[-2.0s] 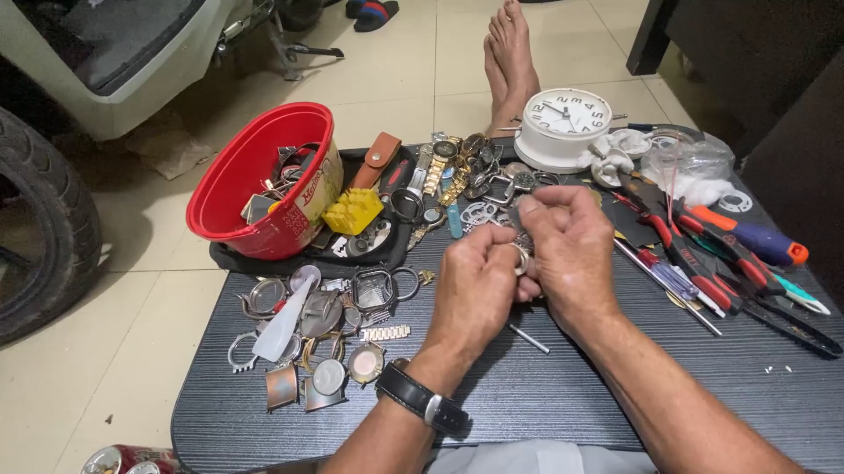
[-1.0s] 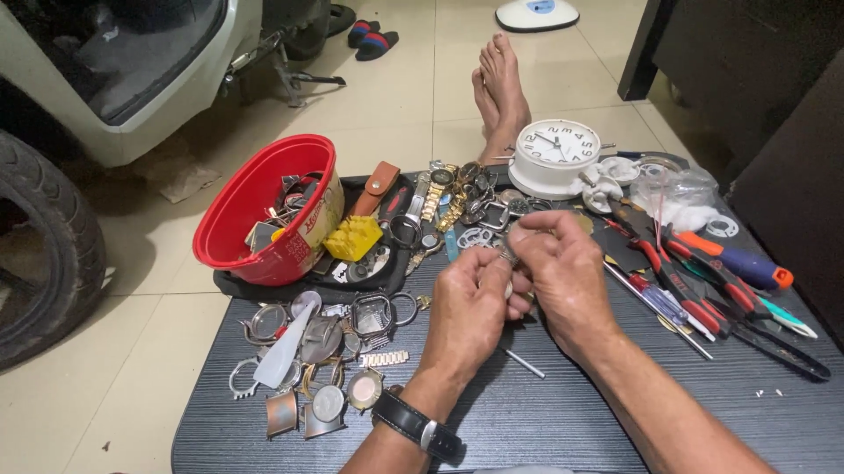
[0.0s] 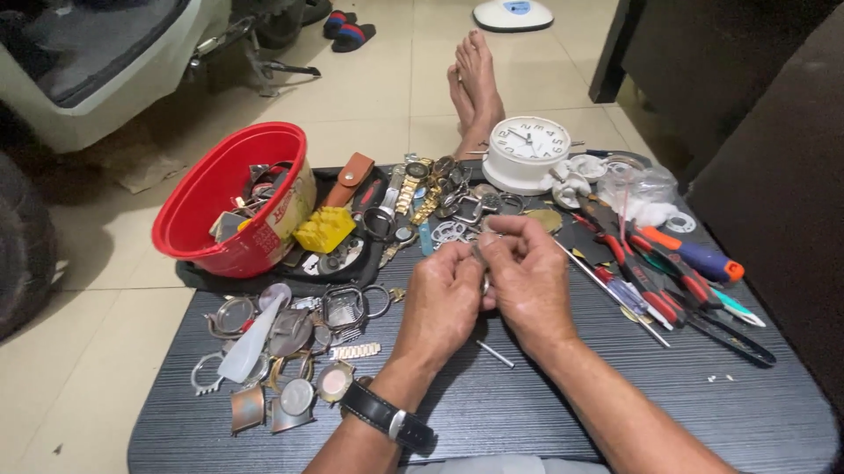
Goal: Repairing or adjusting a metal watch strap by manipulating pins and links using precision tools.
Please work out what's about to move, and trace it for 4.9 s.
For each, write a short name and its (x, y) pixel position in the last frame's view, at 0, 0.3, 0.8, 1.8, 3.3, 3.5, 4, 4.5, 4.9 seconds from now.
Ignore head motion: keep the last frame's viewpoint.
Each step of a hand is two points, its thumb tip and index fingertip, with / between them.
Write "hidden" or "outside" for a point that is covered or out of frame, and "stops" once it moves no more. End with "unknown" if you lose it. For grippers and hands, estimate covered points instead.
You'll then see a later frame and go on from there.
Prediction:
small grey sandpaper piece: (479, 250) (482, 251) (468, 259) (481, 250) (477, 249) (489, 245) (496, 249) (487, 257) (487, 251)
left hand: (470, 260)/(489, 266) (474, 271)/(496, 274) (472, 266)/(488, 263) (477, 283)/(492, 256) (478, 253)/(501, 254) (485, 261)/(499, 230) (488, 273)/(490, 262) (482, 284)/(497, 270) (480, 291)/(496, 264)
right hand: (481, 239)/(486, 225) (487, 233)/(495, 224) (466, 249)/(480, 228) (489, 233)/(502, 222) (475, 237)/(490, 227) (494, 224)/(508, 226) (503, 232)/(514, 225) (489, 236)/(496, 228) (485, 241)/(486, 225)

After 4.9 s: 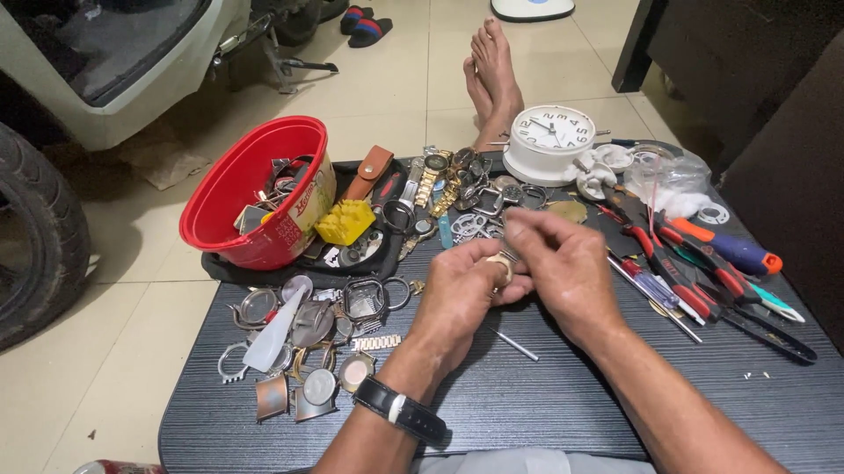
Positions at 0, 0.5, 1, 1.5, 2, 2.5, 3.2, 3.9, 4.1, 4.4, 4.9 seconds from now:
gold-cased watch with silver link strap: (502, 267) (499, 265) (493, 268) (506, 271) (502, 277) (502, 273) (501, 272) (486, 255) (497, 260) (510, 247) (508, 270)
left hand: (501, 278)/(517, 252) (500, 279)/(515, 253) (499, 279)/(511, 254) (504, 285)/(520, 255) (497, 290)/(520, 250) (500, 293)/(520, 257) (501, 291)/(523, 251) (517, 270)/(514, 250) (513, 273)/(496, 239) (504, 255)/(505, 266) (506, 272)/(526, 272)
right hand: (505, 227)/(507, 211) (498, 236)/(510, 213) (501, 230)/(493, 218) (520, 219)/(527, 213) (501, 237)/(521, 207) (509, 226)/(529, 212) (492, 236)/(521, 208) (502, 226)/(518, 211) (520, 217)/(537, 210) (521, 211)/(528, 211) (506, 223)/(514, 226)

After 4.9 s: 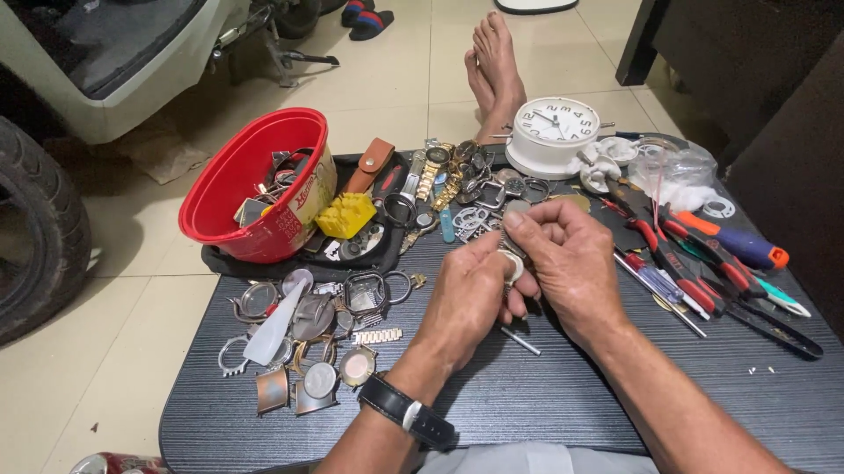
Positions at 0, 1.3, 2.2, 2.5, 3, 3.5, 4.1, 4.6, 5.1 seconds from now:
small grey sandpaper piece: (508, 232) (520, 238) (509, 248) (509, 247) (533, 228) (508, 251) (505, 251) (526, 232) (509, 246)
left hand: (510, 265)/(530, 266) (522, 266)/(511, 237) (508, 267)/(527, 255) (505, 274)/(526, 258) (507, 281)/(531, 252) (497, 276)/(519, 249) (502, 277)/(525, 252) (505, 283)/(530, 257) (505, 281)/(528, 258)
right hand: (510, 215)/(519, 219) (517, 225)/(521, 212) (508, 236)/(522, 210) (510, 233)/(519, 213) (543, 211)/(545, 202) (506, 241)/(521, 208) (500, 243)/(523, 206) (533, 217)/(536, 207) (511, 230)/(533, 203)

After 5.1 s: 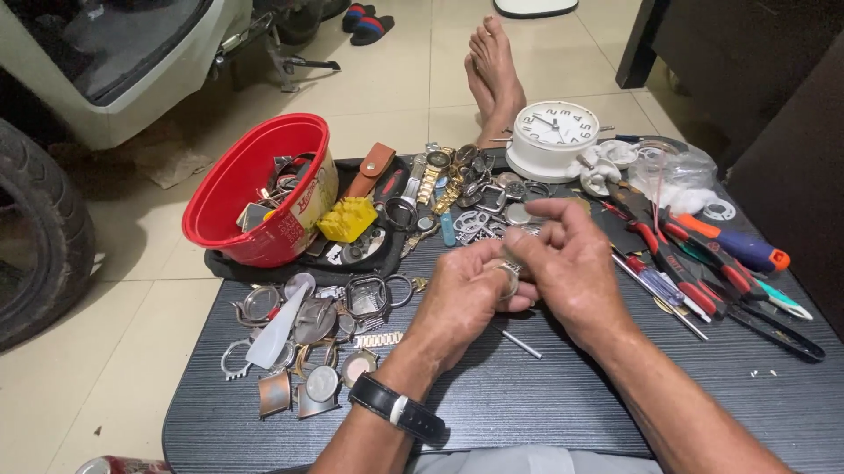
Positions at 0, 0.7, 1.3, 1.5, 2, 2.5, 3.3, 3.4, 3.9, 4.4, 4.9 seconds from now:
small grey sandpaper piece: (509, 249) (523, 235) (498, 248) (522, 234) (500, 254) (503, 249) (521, 238) (505, 247) (529, 237) (503, 252) (531, 233)
left hand: (506, 284)/(529, 260) (507, 289)/(528, 261) (508, 274)/(525, 256) (524, 279)/(532, 259) (508, 275)/(521, 251) (505, 263)/(524, 252) (520, 278)/(533, 262) (513, 272)/(527, 257) (518, 273)/(533, 258) (504, 266)/(522, 251) (538, 283)/(516, 234)
right hand: (512, 233)/(533, 206) (529, 223)/(537, 213) (493, 236)/(515, 207) (530, 218)/(533, 211) (495, 239)/(525, 197) (499, 239)/(508, 219) (525, 220)/(535, 210) (513, 229)/(533, 206) (536, 223)/(545, 211) (509, 238)/(531, 210) (534, 215)/(543, 212)

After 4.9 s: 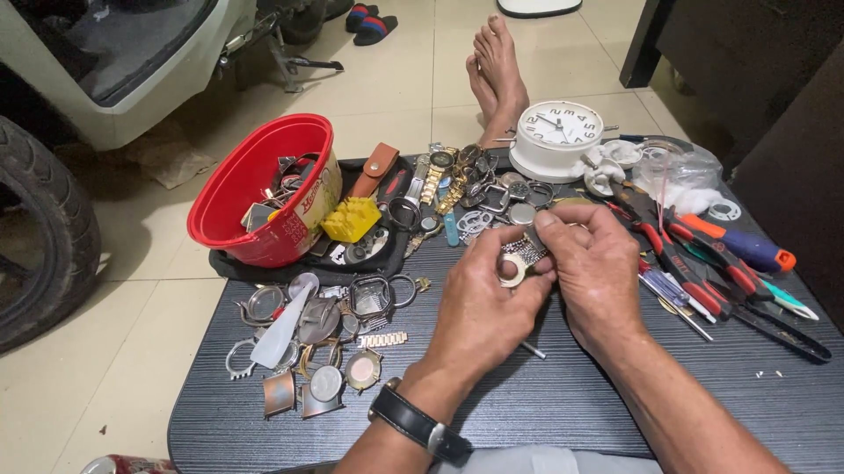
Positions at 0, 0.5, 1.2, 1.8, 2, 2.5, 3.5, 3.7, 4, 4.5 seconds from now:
gold-cased watch with silver link strap: (516, 263) (516, 260) (513, 262) (519, 277) (523, 279) (517, 275) (502, 282) (508, 271) (507, 270) (503, 277)
small grey sandpaper piece: (535, 233) (513, 249) (521, 250) (527, 246) (540, 234) (528, 239) (502, 261) (513, 254) (515, 250) (510, 262)
left hand: (542, 283)/(520, 234) (512, 262)/(530, 273) (515, 271)/(529, 265) (510, 288)/(536, 265) (510, 293)/(538, 263) (511, 287)/(533, 254) (508, 281)/(531, 245) stops
right hand: (538, 215)/(548, 212) (510, 232)/(520, 228) (519, 231)/(544, 212) (530, 227)/(543, 211) (547, 220)/(554, 211) (530, 220)/(537, 210) (507, 249)/(517, 217) (516, 239)/(527, 218) (514, 233)/(519, 225) (507, 247)/(521, 221)

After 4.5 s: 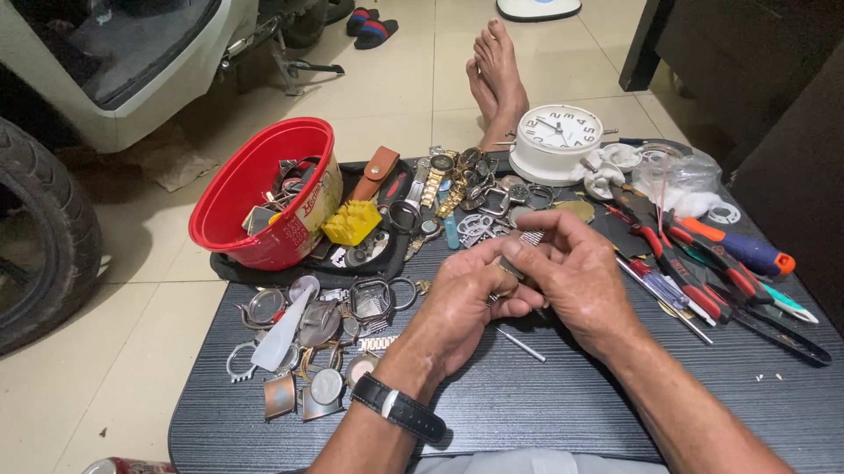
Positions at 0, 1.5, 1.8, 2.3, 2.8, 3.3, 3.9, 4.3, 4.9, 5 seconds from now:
gold-cased watch with silver link strap: (502, 278) (503, 266) (508, 256) (530, 251) (505, 268) (516, 275) stops
small grey sandpaper piece: (509, 263) (507, 258) (536, 238) (543, 232) (511, 253) (514, 258) (542, 243) (516, 250) stops
left hand: (510, 283)/(532, 244) (511, 278)/(532, 249) (523, 261)/(526, 241) (520, 256)/(529, 270) (511, 273)/(523, 238) (516, 271)/(518, 231) (535, 283)/(541, 274) (508, 256)/(522, 259) (518, 270)/(528, 252) (519, 270)/(526, 249)
right hand: (507, 248)/(521, 222) (508, 245)/(532, 216) (547, 221)/(556, 217) (551, 214)/(549, 213) (510, 239)/(523, 228) (514, 242)/(532, 212) (546, 222)/(556, 209) (515, 236)/(520, 218) (507, 239)/(522, 216) (505, 241)/(524, 216)

